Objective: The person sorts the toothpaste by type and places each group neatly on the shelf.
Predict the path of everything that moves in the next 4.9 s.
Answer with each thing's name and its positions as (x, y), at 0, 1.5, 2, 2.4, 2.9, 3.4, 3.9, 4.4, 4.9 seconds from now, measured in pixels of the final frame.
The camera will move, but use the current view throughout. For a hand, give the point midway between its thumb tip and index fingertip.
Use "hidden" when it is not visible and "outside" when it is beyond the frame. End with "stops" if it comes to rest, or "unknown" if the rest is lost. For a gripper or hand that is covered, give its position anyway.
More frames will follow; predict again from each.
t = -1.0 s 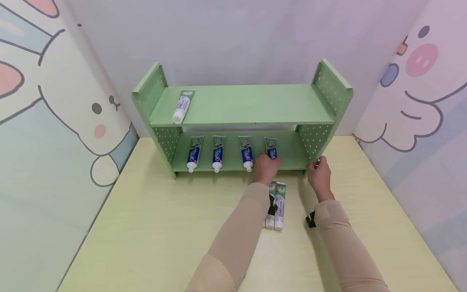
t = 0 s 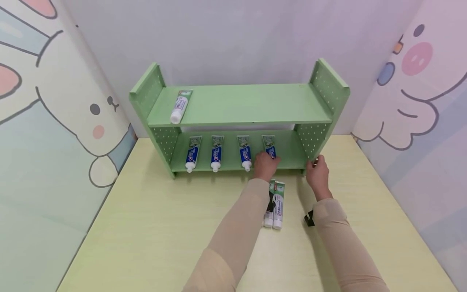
left hand: (278, 161) (267, 174) (258, 186) (256, 198) (260, 211) (261, 213) (262, 213) (260, 209) (256, 206)

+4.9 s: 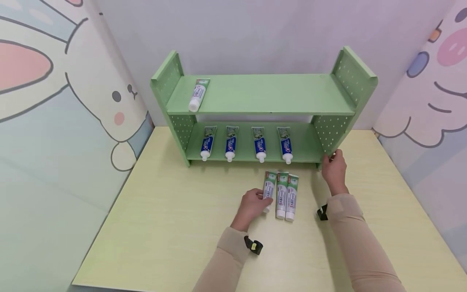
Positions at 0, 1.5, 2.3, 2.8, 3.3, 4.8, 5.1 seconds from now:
green and white toothpaste tube: (268, 191) (266, 172) (264, 156) (260, 139) (245, 110) (231, 93) (231, 93)
left hand: (269, 199) (266, 182) (262, 167) (257, 152) (243, 120) (231, 97) (232, 97)

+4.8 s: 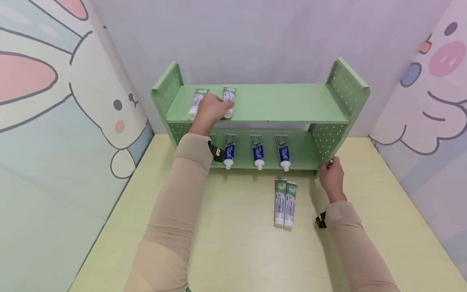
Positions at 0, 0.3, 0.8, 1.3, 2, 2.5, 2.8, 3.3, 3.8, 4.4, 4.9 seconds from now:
left hand: (229, 105) (230, 105) (227, 106) (229, 104) (242, 104) (260, 127) (267, 140) (273, 153) (278, 170) (281, 198) (282, 212)

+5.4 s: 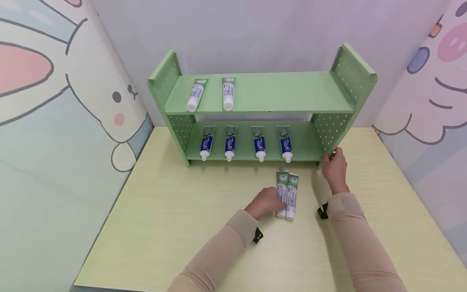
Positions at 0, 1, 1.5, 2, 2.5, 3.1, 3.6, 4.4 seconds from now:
green and white toothpaste tube: (282, 194) (278, 192) (280, 189) (289, 189) (294, 183) (293, 164) (291, 142) (280, 105)
left hand: (285, 208) (278, 203) (279, 200) (287, 201) (291, 194) (290, 177) (286, 156) (278, 116)

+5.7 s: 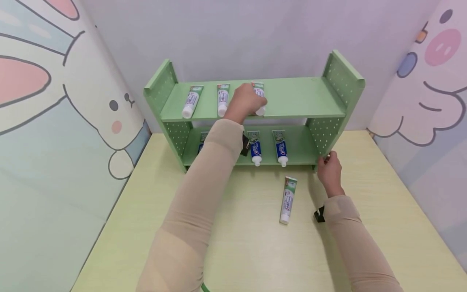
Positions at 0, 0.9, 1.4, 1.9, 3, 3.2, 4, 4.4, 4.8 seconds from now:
left hand: (262, 99) (264, 103) (263, 103) (261, 107) (290, 169) (291, 174) (290, 189) (289, 199) (289, 208)

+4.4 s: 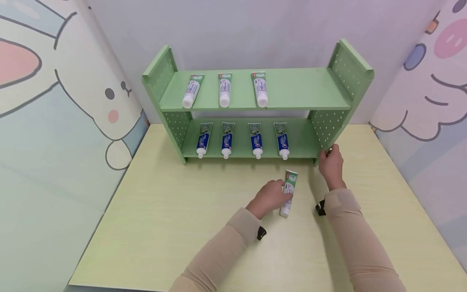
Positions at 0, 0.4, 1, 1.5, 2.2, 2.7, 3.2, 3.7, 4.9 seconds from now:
green and white toothpaste tube: (288, 193) (289, 193) (289, 192) (288, 192) (289, 194) (290, 186) (293, 177) (298, 163) (306, 113)
left hand: (290, 193) (289, 203) (290, 207) (287, 206) (288, 208) (289, 200) (292, 191) (297, 177) (305, 127)

